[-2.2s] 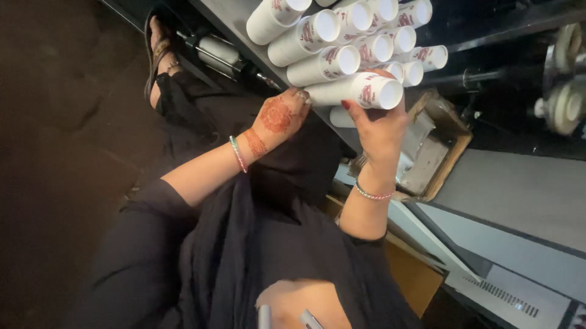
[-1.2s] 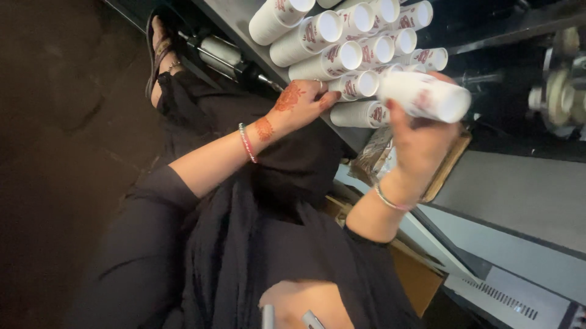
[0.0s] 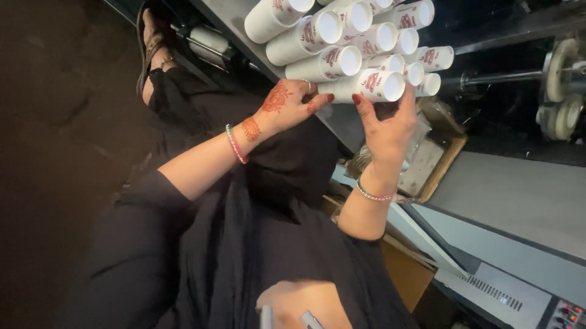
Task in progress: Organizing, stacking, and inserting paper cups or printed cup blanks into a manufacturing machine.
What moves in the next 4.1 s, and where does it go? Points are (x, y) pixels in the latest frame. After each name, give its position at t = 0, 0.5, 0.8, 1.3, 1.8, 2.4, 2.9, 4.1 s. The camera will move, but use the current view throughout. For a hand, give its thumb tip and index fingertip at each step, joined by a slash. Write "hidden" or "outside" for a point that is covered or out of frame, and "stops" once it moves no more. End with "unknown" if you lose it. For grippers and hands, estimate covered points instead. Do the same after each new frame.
stack of white printed paper cups: (360, 87) (359, 93) (350, 96) (350, 96) (350, 96) (350, 96) (350, 96) hidden
short stack of white printed paper cups: hidden hidden (413, 105) (350, 118) (345, 122) (353, 136) hidden hidden
stack of white printed paper cups: hidden hidden hidden hidden hidden (296, 91) (392, 160) (382, 153)
left hand: (330, 100)/(313, 103) (338, 108)/(324, 113) (318, 108)/(301, 115) unknown
right hand: (355, 94)/(388, 74) (352, 102)/(382, 78) (390, 112)/(424, 96) (332, 120)/(363, 107) (325, 119)/(353, 109) (337, 137)/(362, 126) (364, 162)/(394, 138) (356, 142)/(392, 119)

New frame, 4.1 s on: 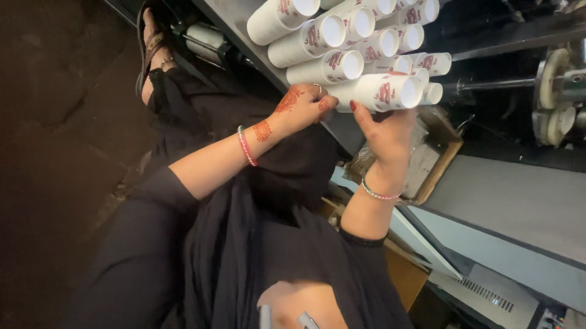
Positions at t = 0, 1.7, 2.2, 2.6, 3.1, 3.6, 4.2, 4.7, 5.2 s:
stack of white printed paper cups: (374, 93) (291, 80) (291, 80) (321, 85) (309, 82) (305, 84) (356, 87) stops
stack of white printed paper cups: hidden hidden (299, 112) (389, 113) (365, 88) (356, 88) (347, 120) (366, 112) (366, 112)
right hand: (354, 105)/(389, 75) (322, 126)/(326, 123) (298, 129)/(314, 107) (355, 111)/(392, 88) (336, 96)/(364, 71) (337, 95)/(368, 74) (318, 129)/(333, 119) (346, 136)/(358, 127) (517, 44)/(532, 44)

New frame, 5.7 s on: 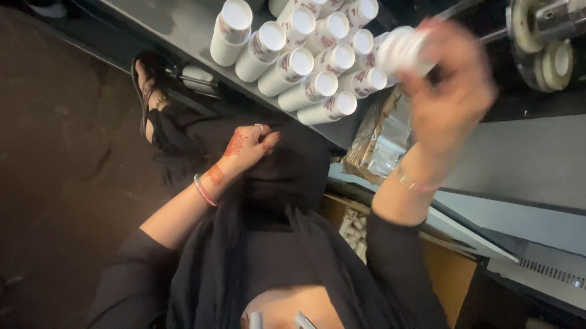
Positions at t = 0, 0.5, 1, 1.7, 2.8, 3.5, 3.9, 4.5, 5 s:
stack of white printed paper cups: (327, 109) (323, 106) (308, 114) (317, 121) (316, 126) (331, 126) (337, 126) (339, 131) (347, 133)
left hand: (278, 134)/(269, 142) (290, 130)/(282, 138) (310, 127)/(301, 118) (309, 143)/(292, 121) (303, 146)/(298, 110) (303, 145)/(295, 109) (300, 145)/(299, 112) (308, 148)/(300, 111) (307, 154)/(303, 115)
right hand: (399, 52)/(432, 42) (334, 112)/(348, 91) (286, 144)/(301, 122) (327, 130)/(333, 105) (319, 141)/(332, 110) (339, 138)/(356, 103) (348, 139)/(362, 104) (328, 147)/(347, 116) (333, 147)/(356, 116)

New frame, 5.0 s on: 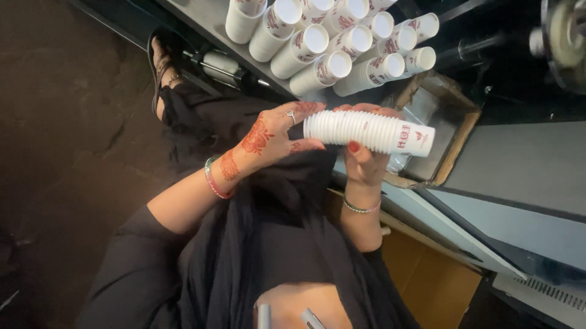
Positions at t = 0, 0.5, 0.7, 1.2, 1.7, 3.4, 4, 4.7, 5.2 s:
stack of white printed paper cups: (320, 73) (320, 73) (319, 83) (345, 86) (361, 83) hidden hidden hidden hidden
stack of white printed paper cups: (368, 132) (368, 130) (344, 116) (341, 121) (333, 101) hidden hidden hidden hidden
stack of white printed paper cups: hidden hidden hidden hidden hidden hidden (316, 113) (328, 78) (318, 73)
left hand: (322, 148)/(322, 107) (322, 141)/(319, 110) (302, 111)/(296, 107) (315, 115)/(321, 110) (296, 121)/(296, 122) (312, 127)/(316, 127) (275, 112)/(266, 94) (295, 99)/(289, 89) (307, 92)/(299, 104)
right hand: (352, 145)/(379, 113) (343, 132)/(372, 111) (325, 123)/(348, 112) (324, 132)/(341, 122) (323, 119)/(336, 104) unknown

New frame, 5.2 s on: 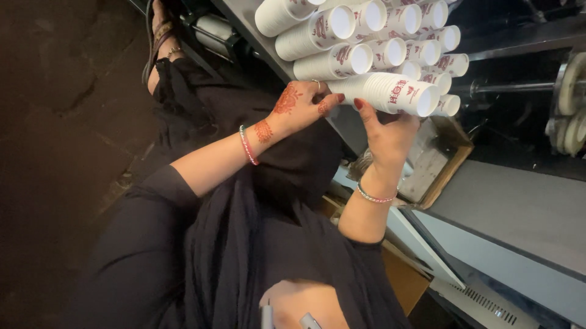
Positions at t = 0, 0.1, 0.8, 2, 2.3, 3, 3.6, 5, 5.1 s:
stack of white printed paper cups: (383, 93) (382, 91) (342, 125) outside stops
stack of white printed paper cups: hidden hidden (378, 89) (378, 89) (378, 89) (378, 89) (378, 89) (320, 181) (327, 184)
clear plastic sleeve: hidden hidden hidden (340, 131) (322, 158) (375, 160) (371, 214) (316, 171) (321, 175)
left hand: (341, 97)/(327, 105) (341, 98)/(327, 107) (325, 140)/(329, 116) (333, 166)/(338, 147) (307, 141)/(311, 141) (324, 88)/(321, 94) (335, 135)/(326, 143) (345, 124)/(346, 122) (345, 147)/(346, 141)
right hand: (358, 101)/(384, 85) (356, 98)/(380, 85) (311, 143)/(326, 123) (327, 162)/(328, 156) (395, 162)/(387, 161) (429, 208)/(408, 188) (349, 139)/(343, 143) (341, 145)/(343, 143) (358, 149)/(361, 148)

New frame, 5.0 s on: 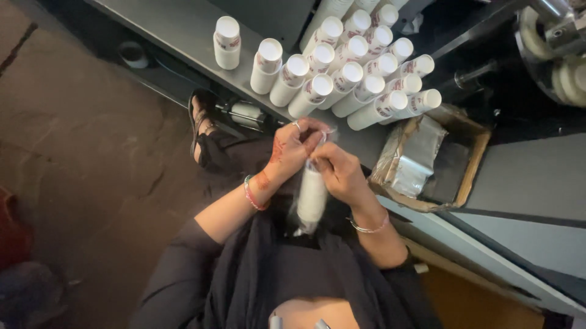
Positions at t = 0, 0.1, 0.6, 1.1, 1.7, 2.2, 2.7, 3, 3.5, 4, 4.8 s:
stack of white printed paper cups: (311, 195) (312, 195) (374, 188) hidden hidden hidden hidden hidden hidden hidden hidden
clear plastic sleeve: (311, 187) (314, 189) (374, 185) hidden hidden hidden hidden hidden hidden hidden hidden
left hand: (321, 135)/(323, 134) (326, 155)/(329, 150) (319, 159)/(319, 153) (284, 147)/(284, 149) (235, 177)/(237, 179) (258, 193)/(258, 193) (177, 213)/(177, 211) (73, 166)/(76, 165) outside outside outside
right hand: (322, 155)/(323, 152) (334, 152)/(335, 149) (384, 194)/(398, 186) (365, 216)/(363, 206) (365, 317)/(350, 303) (265, 271)/(259, 267) (182, 261)/(180, 257) (105, 195)/(103, 190) outside outside outside

